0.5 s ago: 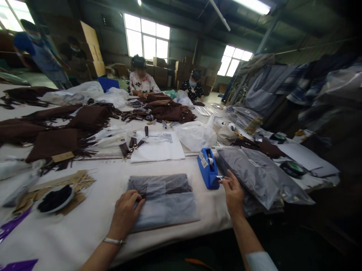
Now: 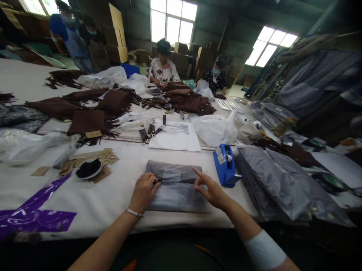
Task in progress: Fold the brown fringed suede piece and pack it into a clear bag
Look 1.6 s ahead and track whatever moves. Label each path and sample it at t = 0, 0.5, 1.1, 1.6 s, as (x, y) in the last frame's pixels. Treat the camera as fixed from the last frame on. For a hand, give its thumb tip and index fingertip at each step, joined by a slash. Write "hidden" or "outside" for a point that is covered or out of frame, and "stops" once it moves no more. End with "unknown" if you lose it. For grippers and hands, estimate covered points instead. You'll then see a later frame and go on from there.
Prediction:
strip of clear tape: (194, 170) (191, 163) (152, 181) (154, 181)
left hand: (159, 184)/(158, 184) (159, 184)/(158, 185) (148, 184)/(147, 186) (149, 186)/(149, 187)
right hand: (199, 188)/(197, 170) (190, 182)/(189, 163) (155, 177)/(159, 187) (153, 178)/(155, 173)

